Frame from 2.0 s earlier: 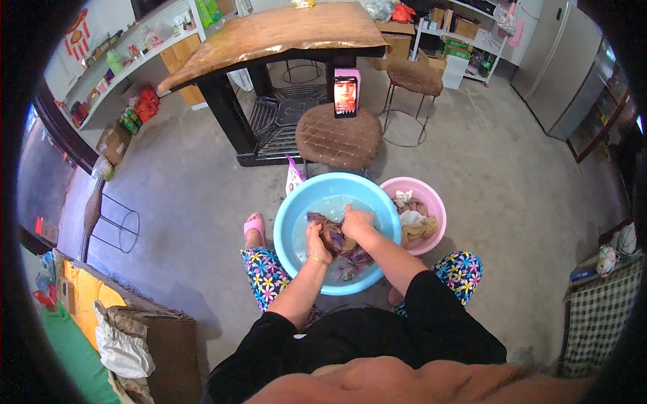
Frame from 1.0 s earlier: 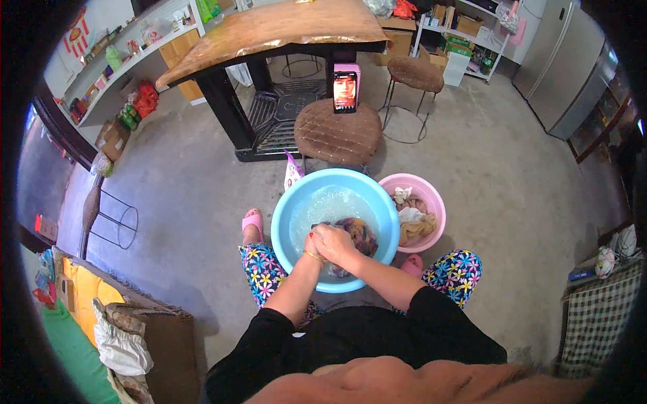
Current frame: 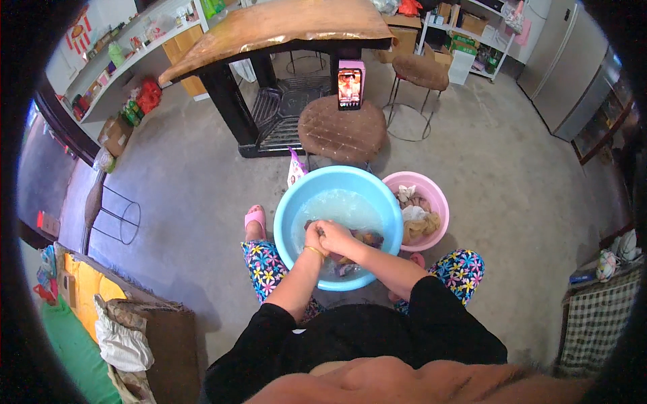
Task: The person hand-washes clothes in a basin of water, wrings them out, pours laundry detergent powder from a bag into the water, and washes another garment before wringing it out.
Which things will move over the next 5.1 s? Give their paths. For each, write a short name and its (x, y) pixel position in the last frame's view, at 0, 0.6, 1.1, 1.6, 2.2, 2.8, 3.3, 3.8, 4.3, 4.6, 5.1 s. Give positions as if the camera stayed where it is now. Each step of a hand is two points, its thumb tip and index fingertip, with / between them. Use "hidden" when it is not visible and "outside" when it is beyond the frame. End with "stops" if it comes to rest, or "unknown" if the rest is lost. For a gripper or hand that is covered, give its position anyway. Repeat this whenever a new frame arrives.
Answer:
purple and brown patterned garment: (352, 245) (341, 241) (350, 244) (348, 233) (341, 225) (341, 230) (327, 225) (338, 223) (344, 209) (343, 201) (340, 202)
left hand: (318, 221)/(328, 220) (323, 220)/(336, 215) (327, 221)/(336, 218) (324, 222)/(333, 217) (328, 204)/(333, 195) (325, 210)/(336, 208) (333, 221)/(340, 213) (333, 217)/(336, 208) (340, 196)/(347, 186) (324, 212)/(320, 194) (330, 206)/(330, 197)
right hand: (315, 236)/(316, 226) (336, 208)/(340, 207) (336, 228)/(336, 212) (321, 232)/(326, 227) (357, 221)/(356, 206) (347, 211)/(347, 200) (334, 215)/(337, 215) (349, 207)/(350, 205) (349, 192)/(343, 189) (359, 178)/(349, 176) (359, 188)/(347, 182)

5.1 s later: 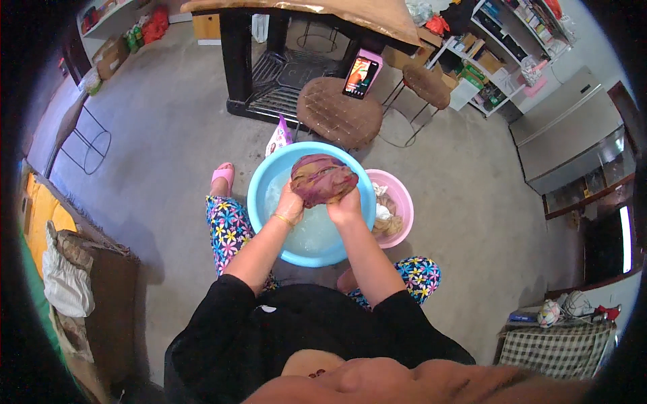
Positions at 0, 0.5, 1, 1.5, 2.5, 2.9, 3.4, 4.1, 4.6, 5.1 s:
purple and brown patterned garment: (322, 179) (336, 186) (321, 195) (322, 198) (329, 198) (329, 201) (341, 221) (329, 199) (414, 182) (391, 201)
left hand: (311, 181)/(313, 171) (315, 198)/(313, 179) (304, 187)/(314, 182) (310, 190)/(311, 176) (323, 198)/(323, 185) (326, 199)/(328, 190) (335, 229)/(343, 222) (327, 198)/(324, 178) (312, 204)/(317, 194) (303, 213)/(307, 206)
right hand: (346, 171)/(334, 162) (361, 181)/(350, 171) (341, 186)/(326, 177) (339, 189)/(327, 178) (333, 185)/(318, 180) (329, 190)/(314, 184) (329, 192)/(316, 189) (328, 182)/(315, 179) (430, 174)/(415, 166) (407, 188)/(402, 186)

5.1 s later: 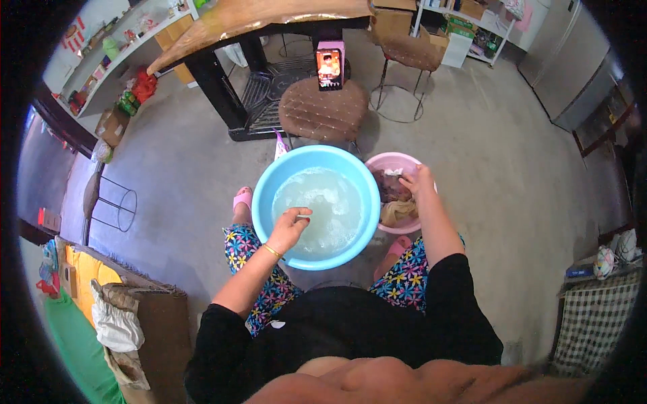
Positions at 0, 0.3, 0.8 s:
left hand: (307, 221)/(311, 213) (306, 218)/(309, 210) (189, 235)/(192, 226)
right hand: (422, 166)/(417, 165) (397, 156)/(392, 151) (338, 201)/(334, 203)

